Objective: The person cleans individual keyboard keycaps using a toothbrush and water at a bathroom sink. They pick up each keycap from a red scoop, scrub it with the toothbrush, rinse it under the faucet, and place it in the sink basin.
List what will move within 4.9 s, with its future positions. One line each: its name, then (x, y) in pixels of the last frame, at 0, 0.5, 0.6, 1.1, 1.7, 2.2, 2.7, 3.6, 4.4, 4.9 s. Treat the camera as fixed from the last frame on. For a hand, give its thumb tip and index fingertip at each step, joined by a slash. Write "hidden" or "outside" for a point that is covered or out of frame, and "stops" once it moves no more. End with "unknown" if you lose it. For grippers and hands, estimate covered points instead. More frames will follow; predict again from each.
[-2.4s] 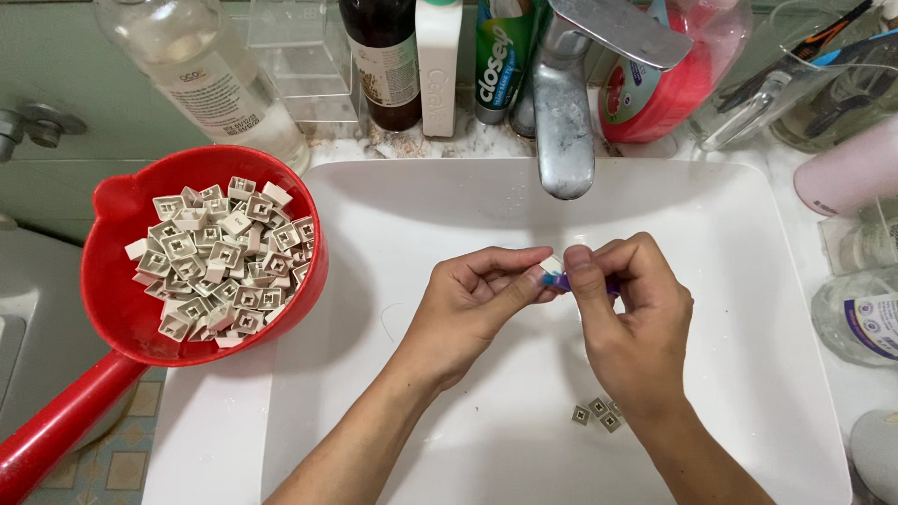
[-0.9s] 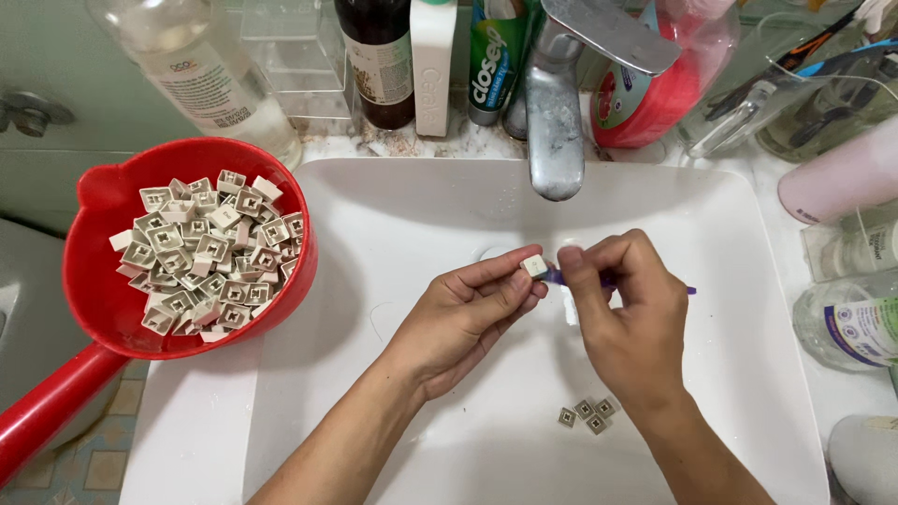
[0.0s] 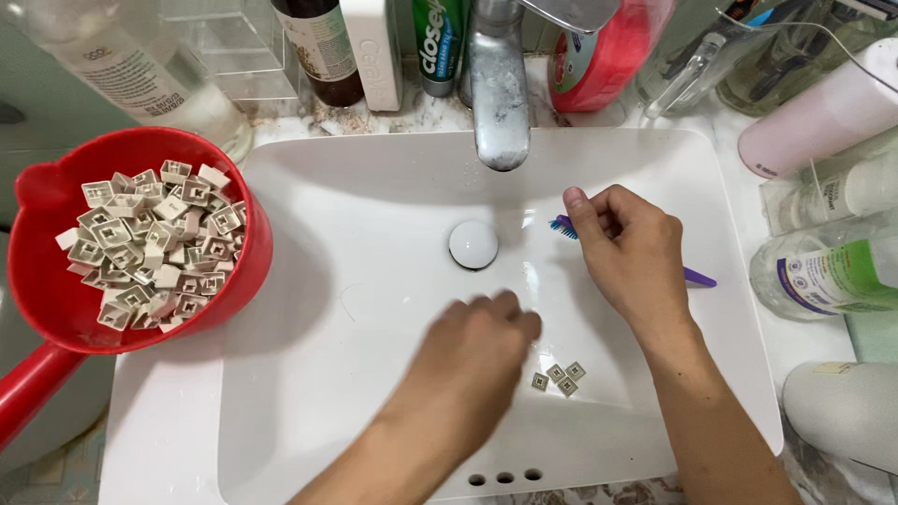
purple toothbrush: (631, 254) (618, 252) (604, 236) (557, 264) (545, 259) (567, 261) (594, 237) (575, 253) (558, 257) (549, 256)
cream keycap: (539, 382) (543, 307) (501, 248) (491, 255) (484, 258) (484, 243) (490, 240) (502, 255) (505, 260) (500, 255)
left hand: (483, 361)/(518, 350) (542, 312)/(544, 288) (487, 253)/(504, 227) (483, 261)/(495, 230) (493, 267)/(499, 232) (480, 255)/(484, 218) (487, 258)/(493, 220) (497, 268)/(508, 240) (500, 270)/(510, 247) (505, 273)/(515, 260)
right hand: (572, 193)/(588, 239) (568, 196)/(573, 223) (577, 188)/(579, 222) (509, 233)/(524, 259) (503, 232)/(516, 261) (523, 231)/(535, 264) (579, 206)/(584, 237) (522, 221)/(539, 256) (514, 221)/(526, 251) (502, 228)/(517, 260)

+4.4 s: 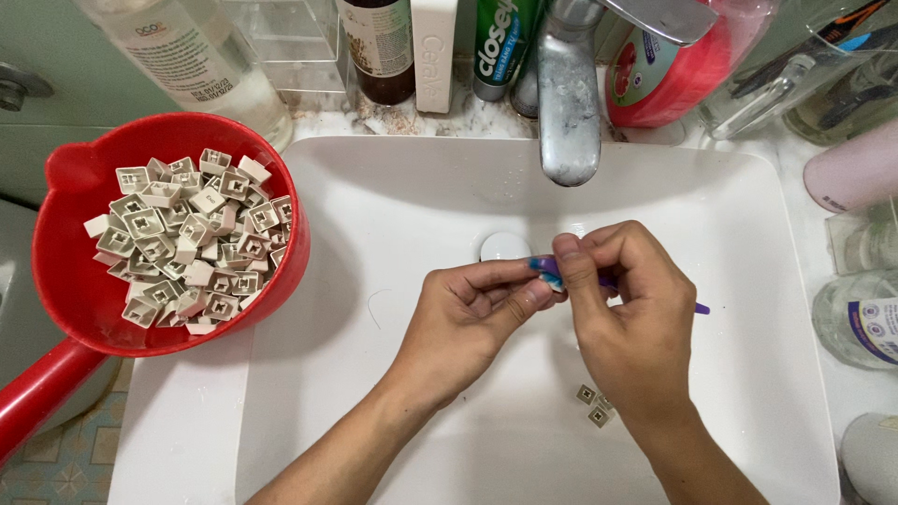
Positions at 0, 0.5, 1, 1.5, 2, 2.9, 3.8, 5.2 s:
purple toothbrush: (612, 283) (603, 282) (610, 284) (654, 272) (630, 284) (634, 280) (649, 279) (663, 258)
cream keycap: (553, 282) (550, 276) (548, 269) (545, 262) (532, 294) (548, 281) (538, 295) (547, 291)
left hand: (545, 291)/(556, 267) (550, 294)/(559, 281) (539, 287)/(550, 257) (533, 277)/(551, 237) (548, 306)/(556, 271) (561, 306)/(555, 265) (559, 318)/(511, 303) (560, 321)/(533, 290)
right hand: (566, 240)/(576, 273) (553, 247)/(567, 283) (558, 248)/(575, 285) (626, 224)/(630, 259) (558, 264)/(582, 304) (600, 238)/(604, 277) (590, 245)/(607, 286) (640, 216)/(644, 252)

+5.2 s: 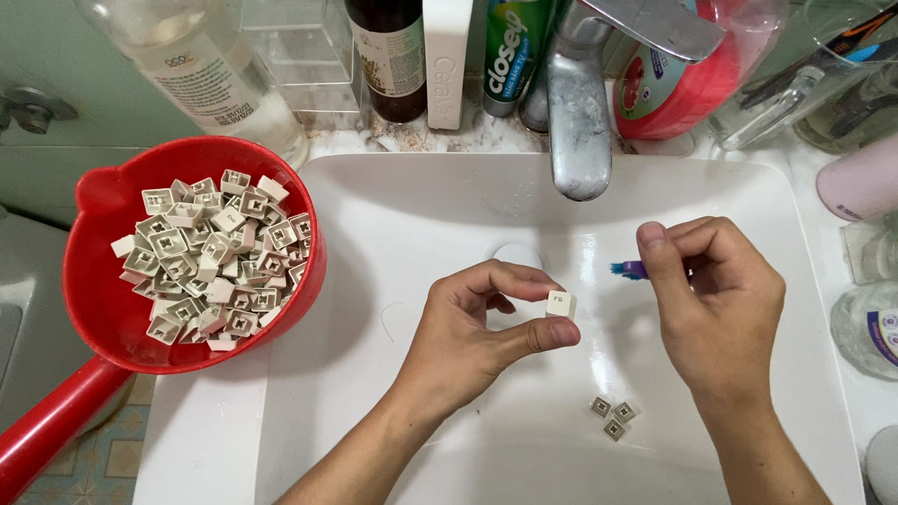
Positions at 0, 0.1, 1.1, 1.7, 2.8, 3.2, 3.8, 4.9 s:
purple toothbrush: (676, 269) (669, 280) (681, 165) (676, 62) (667, 382) (639, 368) (612, 309) (621, 303)
cream keycap: (560, 303) (563, 303) (544, 272) (545, 224) hidden hidden hidden hidden
cream keycap: (600, 407) (600, 407) (600, 407) (600, 407) (576, 341) (566, 316) (537, 326) (552, 317)
chrome faucet lever: (657, 24) (657, 24) (657, 24) outside (665, 1) stops
left hand: (574, 334)/(546, 302) (575, 327)/(561, 294) (549, 288)/(552, 261) (544, 220)/(549, 220) (370, 278)/(386, 260) (577, 340)/(578, 306) (549, 342)/(553, 313) (559, 340)/(550, 322)
right hand: (651, 227)/(657, 263) (641, 244)/(650, 279) (730, 20)/(628, 64) outside (583, 421)/(591, 400) (578, 321)/(576, 306) (555, 275)/(577, 319) (594, 266)/(620, 323)

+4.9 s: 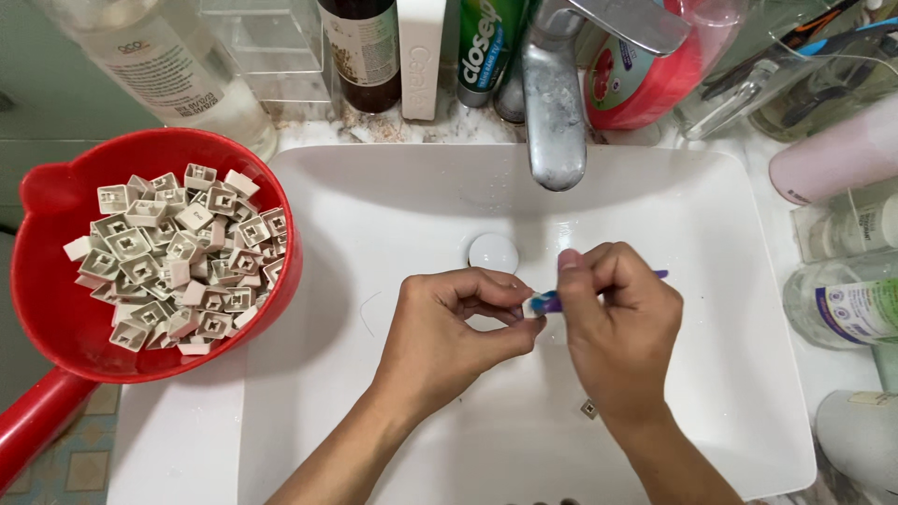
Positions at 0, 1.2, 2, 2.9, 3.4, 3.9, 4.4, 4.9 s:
left hand: (539, 328)/(530, 312) (530, 330)/(526, 314) (534, 331)/(532, 313) (542, 318)/(519, 304) (539, 321)/(533, 288) (533, 330)/(537, 299) (549, 334)/(536, 302) (552, 329)/(549, 297)
right hand: (570, 256)/(596, 310) (552, 268)/(582, 316) (552, 272)/(582, 319) (573, 259)/(598, 308) (574, 269)/(598, 309) (559, 264)/(590, 309) (581, 256)/(609, 309) (596, 252)/(617, 309)

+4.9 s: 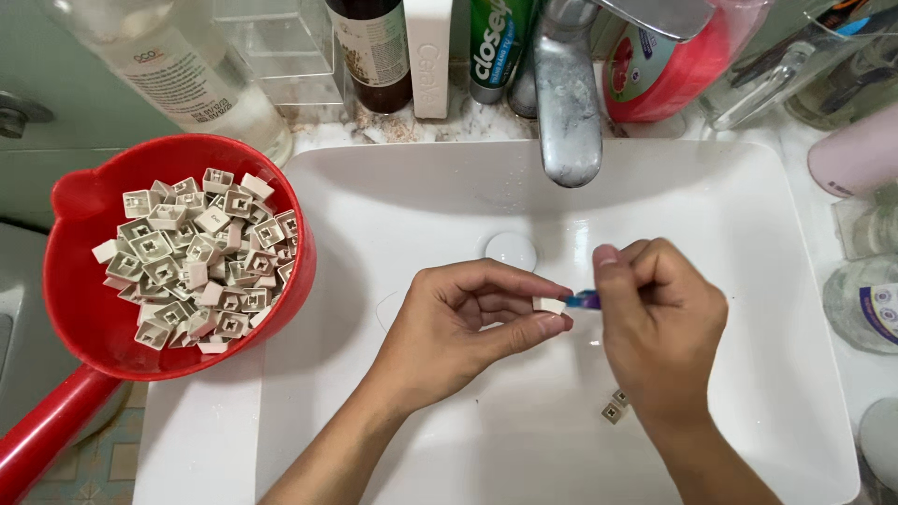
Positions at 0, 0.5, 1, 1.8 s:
purple toothbrush: (617, 299) (700, 369) (634, 361) (620, 275)
cream keycap: (620, 397) (584, 375) (563, 361) (533, 288)
left hand: (562, 329)/(559, 297) (434, 261)/(448, 227) (511, 317)/(516, 280) (528, 312)/(529, 281)
right hand: (609, 249)/(632, 309) (574, 416)/(605, 378) (571, 392)/(562, 387) (607, 229)/(600, 240)

